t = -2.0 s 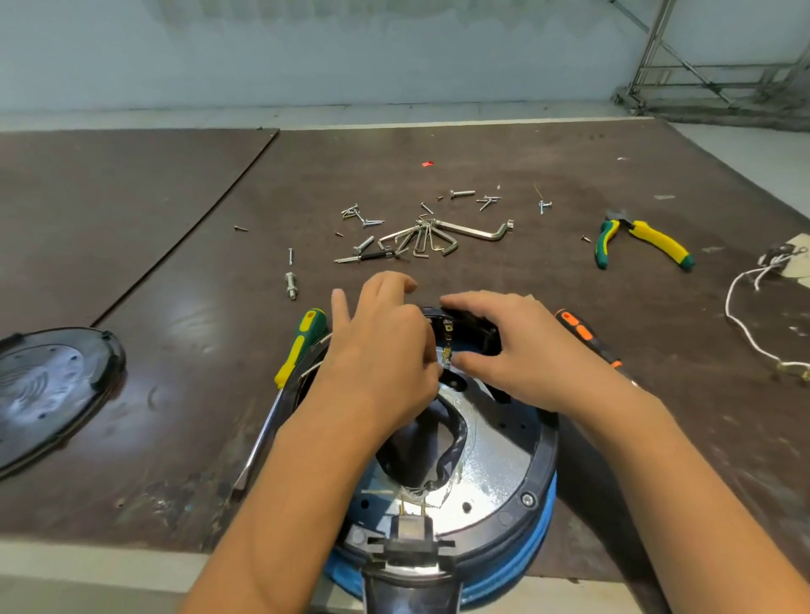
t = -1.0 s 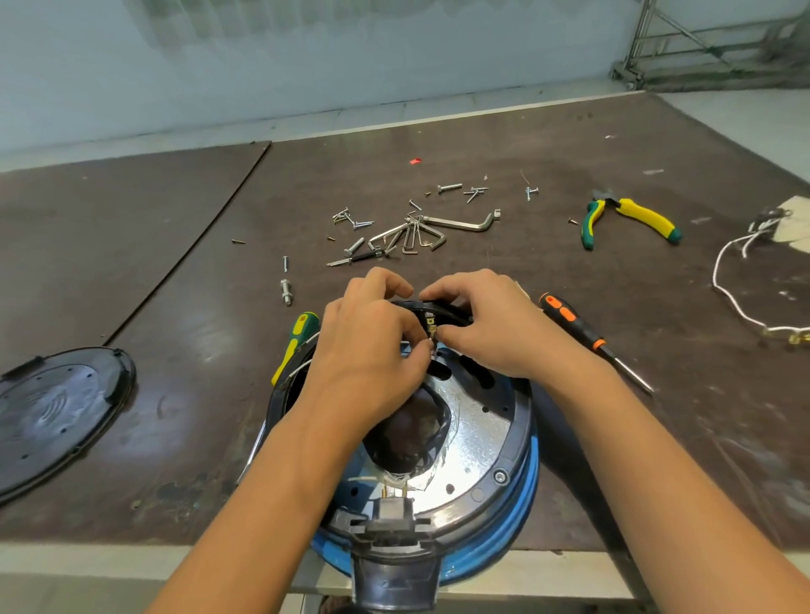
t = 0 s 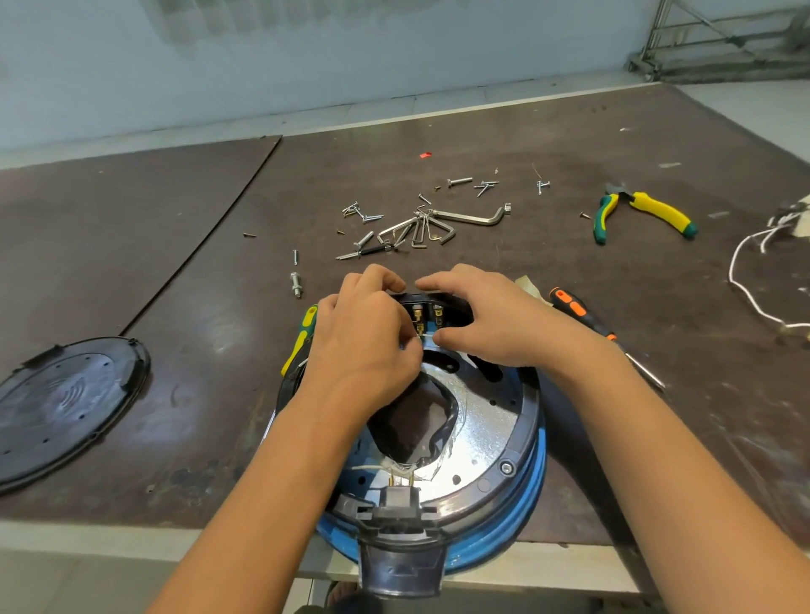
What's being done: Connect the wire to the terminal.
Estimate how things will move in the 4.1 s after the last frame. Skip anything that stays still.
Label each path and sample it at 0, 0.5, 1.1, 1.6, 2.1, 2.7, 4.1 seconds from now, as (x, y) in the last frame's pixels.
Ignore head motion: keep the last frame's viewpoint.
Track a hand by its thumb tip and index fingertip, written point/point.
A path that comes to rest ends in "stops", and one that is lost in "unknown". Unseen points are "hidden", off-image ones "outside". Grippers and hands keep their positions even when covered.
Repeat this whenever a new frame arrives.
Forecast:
blue and black round cooker base: (411, 437) (411, 438) (410, 437) (410, 437) (410, 436) (410, 436) (414, 420)
white wire with brass connector: (419, 328) (422, 330) (426, 330) (428, 328) (424, 330) (421, 331) (329, 338)
left hand: (418, 336)/(415, 338) (418, 338)/(417, 340) (417, 332)/(413, 338) (422, 333)/(414, 336) (422, 333)/(414, 337) (417, 331)/(407, 336) (350, 355)/(358, 297)
right hand: (431, 332)/(413, 281) (426, 327)/(406, 285) (425, 318)/(407, 283) (422, 322)/(405, 293) (417, 321)/(404, 291) (417, 318)/(409, 296) (410, 294)/(408, 268)

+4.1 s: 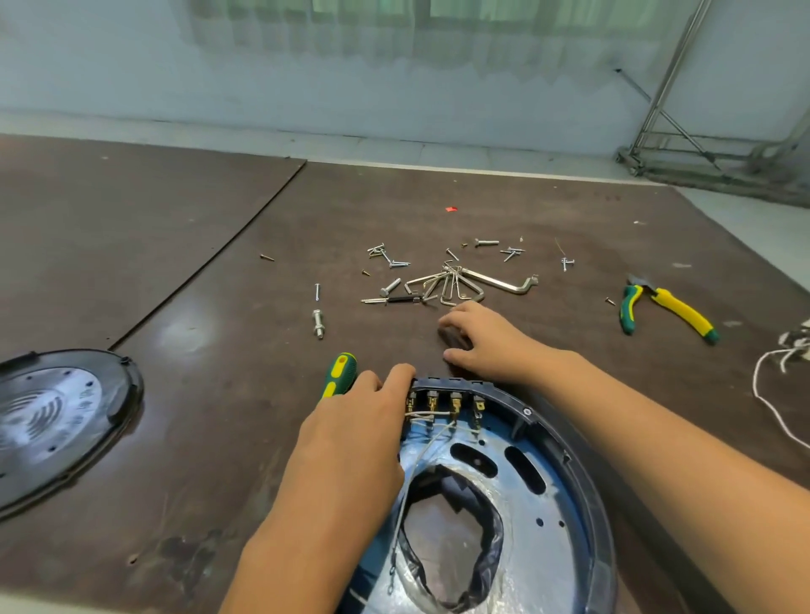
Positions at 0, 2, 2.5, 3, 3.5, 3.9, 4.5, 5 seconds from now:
blue and black round cooker base: (462, 513) (232, 430) (356, 468) (461, 497) (463, 509) (471, 524) (484, 538) (484, 538)
short white wire with brass connector: hidden (417, 391) (496, 367) (518, 354) (544, 339) (517, 336) (543, 364) (519, 391)
left hand: (392, 423)/(411, 362) (145, 425)/(157, 362) (252, 391)/(291, 338) (349, 393)/(395, 340) (363, 392)/(413, 346) (390, 396)/(425, 333) (535, 368)/(542, 356) (513, 381)/(512, 384)
right hand: (441, 354)/(438, 325) (437, 391)/(433, 388) (508, 374)/(505, 370) (546, 373)/(547, 378) (548, 341)/(552, 351) (521, 353)/(518, 353) (515, 395)/(501, 397) (535, 389)/(527, 344)

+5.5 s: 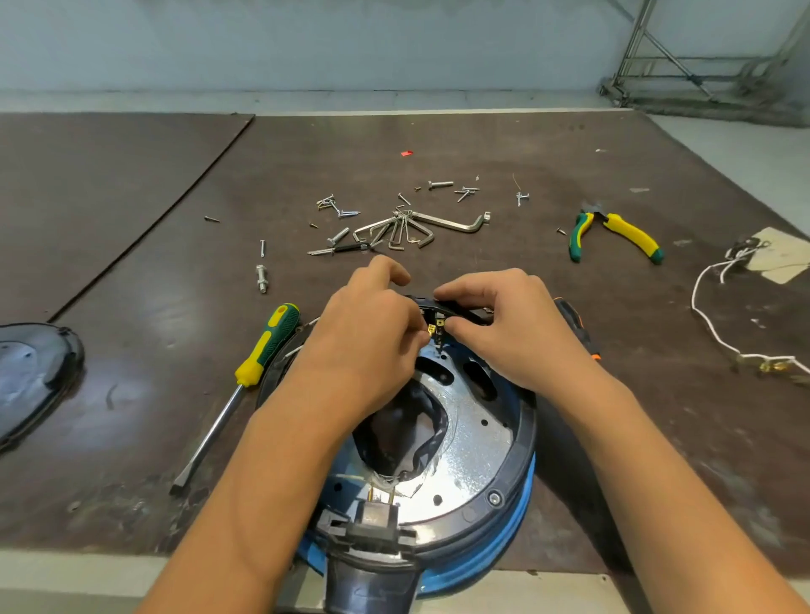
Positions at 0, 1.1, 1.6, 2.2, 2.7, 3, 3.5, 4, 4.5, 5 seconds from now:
short white wire with brass connector: (472, 297) (472, 297) (472, 297) (472, 297) (472, 297) (472, 297) (472, 297) (487, 313) (480, 290) (465, 286)
left hand: (426, 329)/(424, 324) (439, 336)/(438, 344) (437, 339)/(430, 344) (434, 340)/(428, 340) (434, 331)/(430, 327) (436, 328)/(427, 325) (429, 312)/(431, 318) (403, 313)/(431, 297) (428, 297)/(444, 276) (446, 292)/(448, 279)
right hand: (450, 319)/(432, 294) (450, 318)/(430, 289) (445, 337)/(428, 293) (435, 343)/(429, 297) (435, 340)/(429, 294) (431, 339)/(429, 296) (498, 284)/(466, 270) (493, 318)/(480, 298) (488, 268)/(485, 244) (480, 289)/(484, 269)

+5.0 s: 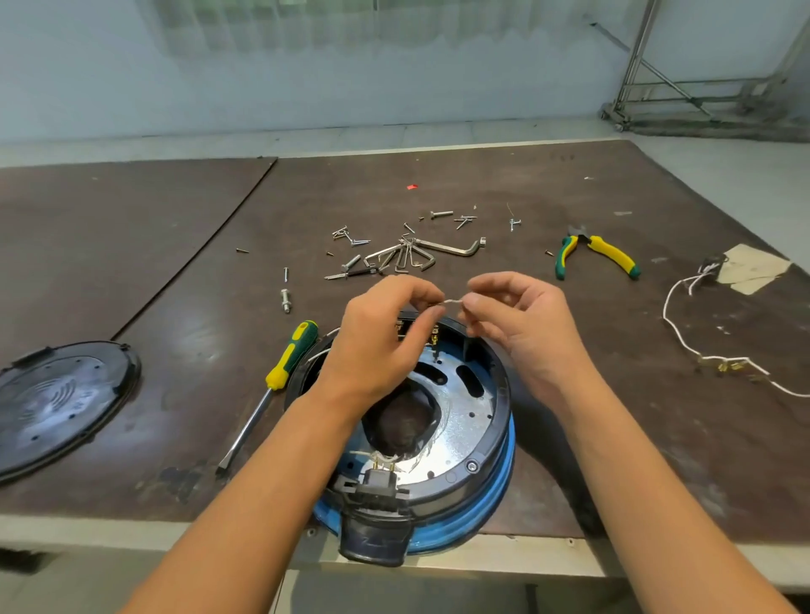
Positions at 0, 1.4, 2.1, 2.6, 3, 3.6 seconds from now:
short white wire with brass connector: (452, 301) (438, 309) (438, 334) stops
left hand: (435, 305)/(436, 295) (437, 312)/(436, 286) (440, 338)/(442, 300) stops
right hand: (464, 303)/(466, 287) (448, 308)/(440, 303) (445, 333)/(433, 298) (434, 338)/(424, 306) stops

